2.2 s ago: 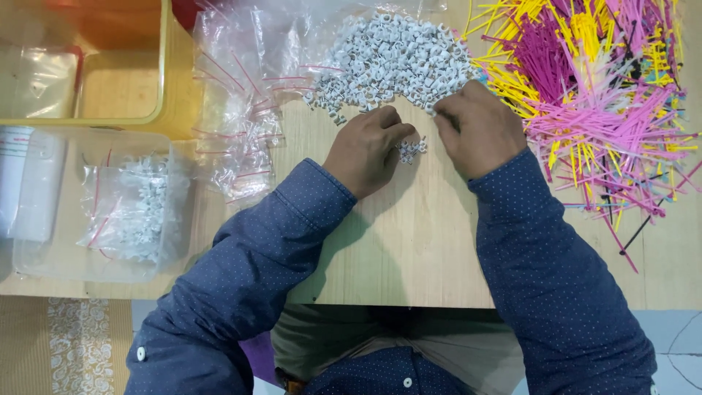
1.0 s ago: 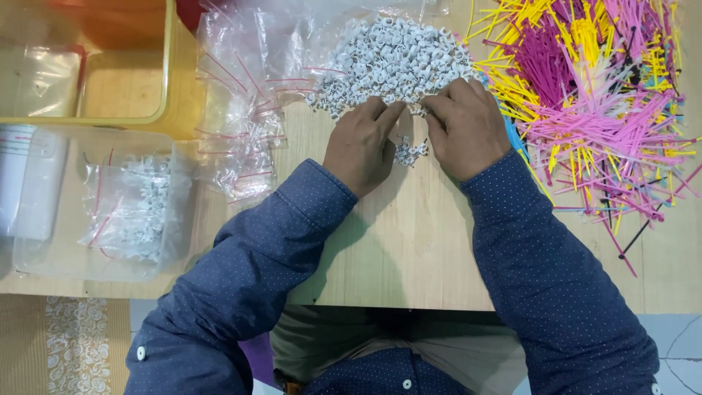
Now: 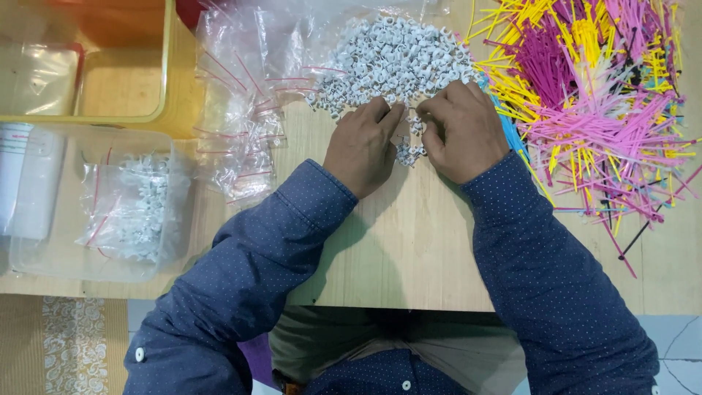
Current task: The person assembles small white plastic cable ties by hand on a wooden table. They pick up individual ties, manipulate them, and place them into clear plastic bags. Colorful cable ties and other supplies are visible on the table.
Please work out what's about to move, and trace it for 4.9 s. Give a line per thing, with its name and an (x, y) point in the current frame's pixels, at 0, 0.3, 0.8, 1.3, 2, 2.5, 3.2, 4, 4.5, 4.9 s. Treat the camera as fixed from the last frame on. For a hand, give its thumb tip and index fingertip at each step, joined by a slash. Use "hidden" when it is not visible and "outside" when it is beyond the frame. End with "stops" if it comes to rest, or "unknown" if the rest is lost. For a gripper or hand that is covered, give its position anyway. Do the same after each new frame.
small bunch of white plastic cable clips: (410, 153) (409, 148) (409, 148) (412, 149) (394, 160) stops
left hand: (384, 140)/(401, 105) (384, 139)/(403, 113) (386, 137)/(406, 125) (391, 141)/(410, 132) (366, 117)/(374, 116) (367, 130)/(377, 116) (326, 120)/(345, 104) (339, 127)/(347, 122) (324, 111)/(330, 111) (322, 114)/(333, 113)
right hand: (431, 121)/(421, 114) (428, 130)/(417, 122) (433, 133)/(423, 129) (435, 126)/(421, 128) (418, 131)/(392, 125) (408, 137)/(384, 118) (415, 132)/(398, 113) (405, 129)/(395, 118) (409, 129)/(401, 116) (403, 129)/(396, 122)

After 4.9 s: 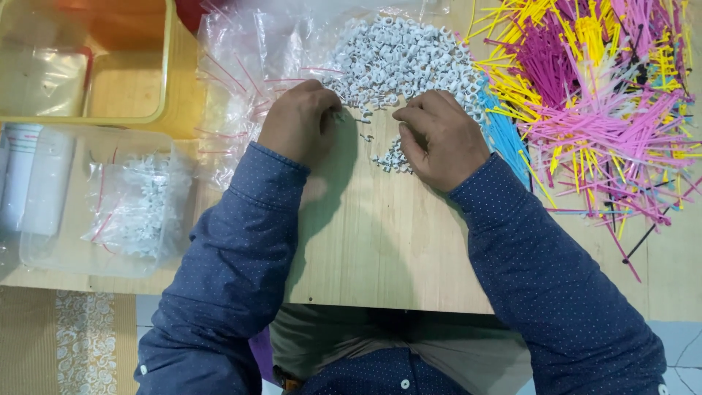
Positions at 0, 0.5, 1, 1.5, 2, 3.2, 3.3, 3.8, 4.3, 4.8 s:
left hand: (324, 111)/(336, 110) (332, 127)/(345, 129) (366, 167)/(378, 126) (381, 174)/(392, 133) (385, 176)/(388, 141) (368, 170)/(379, 138) (375, 190)/(381, 144) (388, 188)/(388, 148) (392, 167)/(386, 136) (344, 117)/(350, 103)
right hand: (405, 126)/(398, 119) (403, 125)/(398, 119) (419, 162)/(408, 118) (416, 167)/(399, 132) (408, 172)/(400, 138) (415, 182)/(403, 138) (413, 175)/(400, 139) (421, 187)/(410, 146) (404, 161)/(402, 146) (414, 131)/(395, 134)

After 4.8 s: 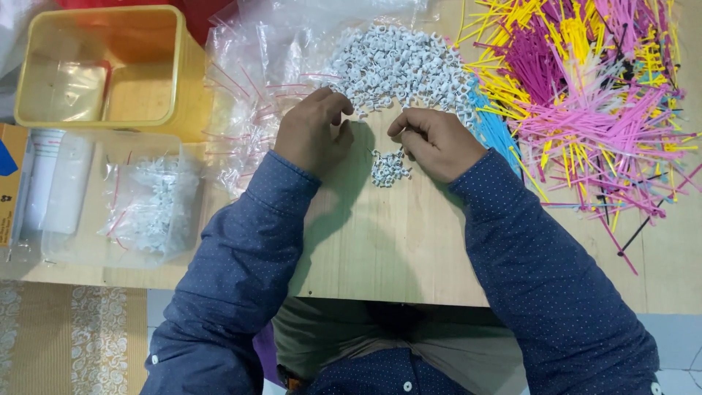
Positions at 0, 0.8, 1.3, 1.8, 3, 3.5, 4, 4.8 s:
left hand: (343, 125)/(349, 112) (333, 121)/(337, 118) (338, 118)/(348, 104) (339, 120)/(351, 95) (354, 155)/(362, 140) (373, 182)/(376, 153) (373, 182)/(374, 155) (357, 130)/(355, 122)
right hand: (410, 136)/(392, 139) (402, 142)/(394, 141) (401, 144)/(394, 142) (401, 146)/(394, 142) (406, 175)/(398, 147) (407, 177)/(398, 151) (408, 176)/(400, 154) (402, 157)/(398, 147)

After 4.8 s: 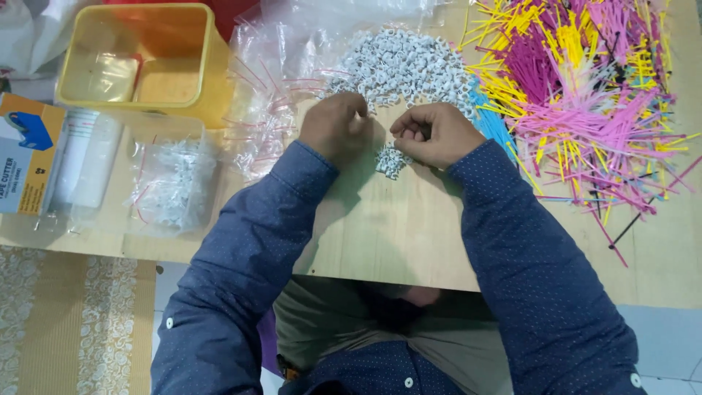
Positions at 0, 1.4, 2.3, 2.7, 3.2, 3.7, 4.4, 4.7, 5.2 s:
small clear zip bag: hidden (379, 82) (371, 80) (373, 82) (381, 87) (386, 85) (396, 112) (387, 118) (380, 105)
left hand: (362, 122)/(361, 114) (390, 107)/(391, 111) (390, 110)/(384, 110) (392, 108)/(388, 109) (384, 106)/(381, 108) (392, 107)/(393, 114) (411, 135)/(406, 79) (406, 132)/(401, 84) (393, 116)/(383, 81)
right hand: (403, 147)/(399, 138) (402, 99)/(391, 113) (402, 94)/(384, 103) (405, 92)/(386, 107) (404, 94)/(394, 102) (412, 101)/(408, 104) (411, 103)/(405, 120) (406, 97)/(405, 118) (409, 100)/(400, 107)

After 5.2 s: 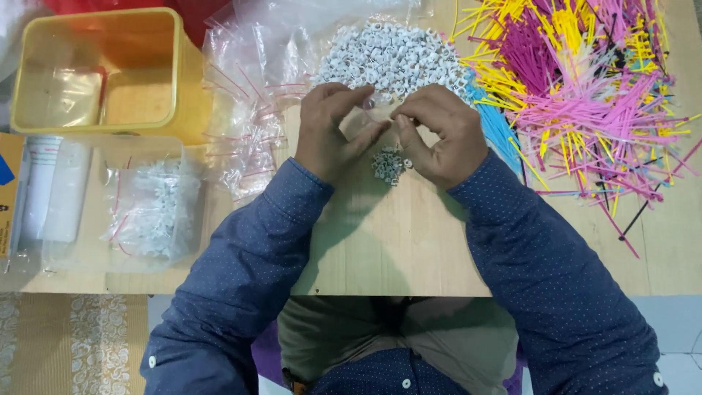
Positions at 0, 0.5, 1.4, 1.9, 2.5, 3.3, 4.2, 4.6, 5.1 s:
small bunch of white plastic cable clips: (388, 166) (385, 165) (382, 184) (385, 185) (380, 182) (380, 182) (383, 177) (385, 176) (408, 170)
small clear zip bag: (371, 116) (359, 116) (362, 124) (369, 126) (376, 133) (364, 119) (359, 119) (368, 125) (374, 128)
left hand: (384, 125)/(371, 89) (384, 127)/(365, 92) (385, 135)/(374, 100) (390, 137)/(377, 101) (398, 142)/(383, 102) (392, 126)/(376, 94) (386, 125)/(370, 92) (396, 138)/(379, 98) (398, 144)/(384, 100)
right hand: (403, 112)/(394, 120) (373, 186)/(380, 176) (391, 182)/(382, 176) (405, 156)/(404, 143) (385, 121)/(374, 112) (415, 202)/(414, 170) (387, 205)/(366, 175) (392, 195)/(383, 191) (418, 171)/(413, 157)

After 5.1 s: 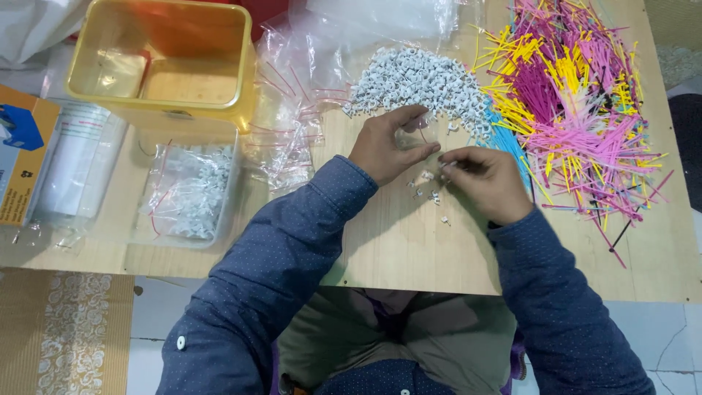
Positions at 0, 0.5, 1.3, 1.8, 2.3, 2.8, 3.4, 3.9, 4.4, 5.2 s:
small bunch of white plastic cable clips: (437, 173) (439, 134) hidden hidden hidden hidden hidden hidden hidden hidden
small clear zip bag: (414, 133) (426, 143) (415, 130) (409, 130) (412, 135) (418, 139) (420, 150) (425, 142) (409, 116) (385, 101)
left hand: (435, 147)/(424, 110) (445, 156)/(436, 116) (442, 140)/(429, 112) (438, 137)/(424, 109) (439, 143)/(427, 113) (442, 150)/(431, 115) (443, 163)/(436, 127) (447, 156)/(440, 123) (435, 125)/(424, 95) (408, 100)/(394, 76)
right hand: (445, 175)/(441, 162) (448, 135)/(445, 121) (439, 205)/(437, 186) (414, 198)/(403, 178) (424, 203)/(419, 200) (438, 191)/(434, 186) (443, 149)/(437, 142) (462, 126)/(461, 118) (444, 177)/(437, 175) (419, 127)/(406, 114)

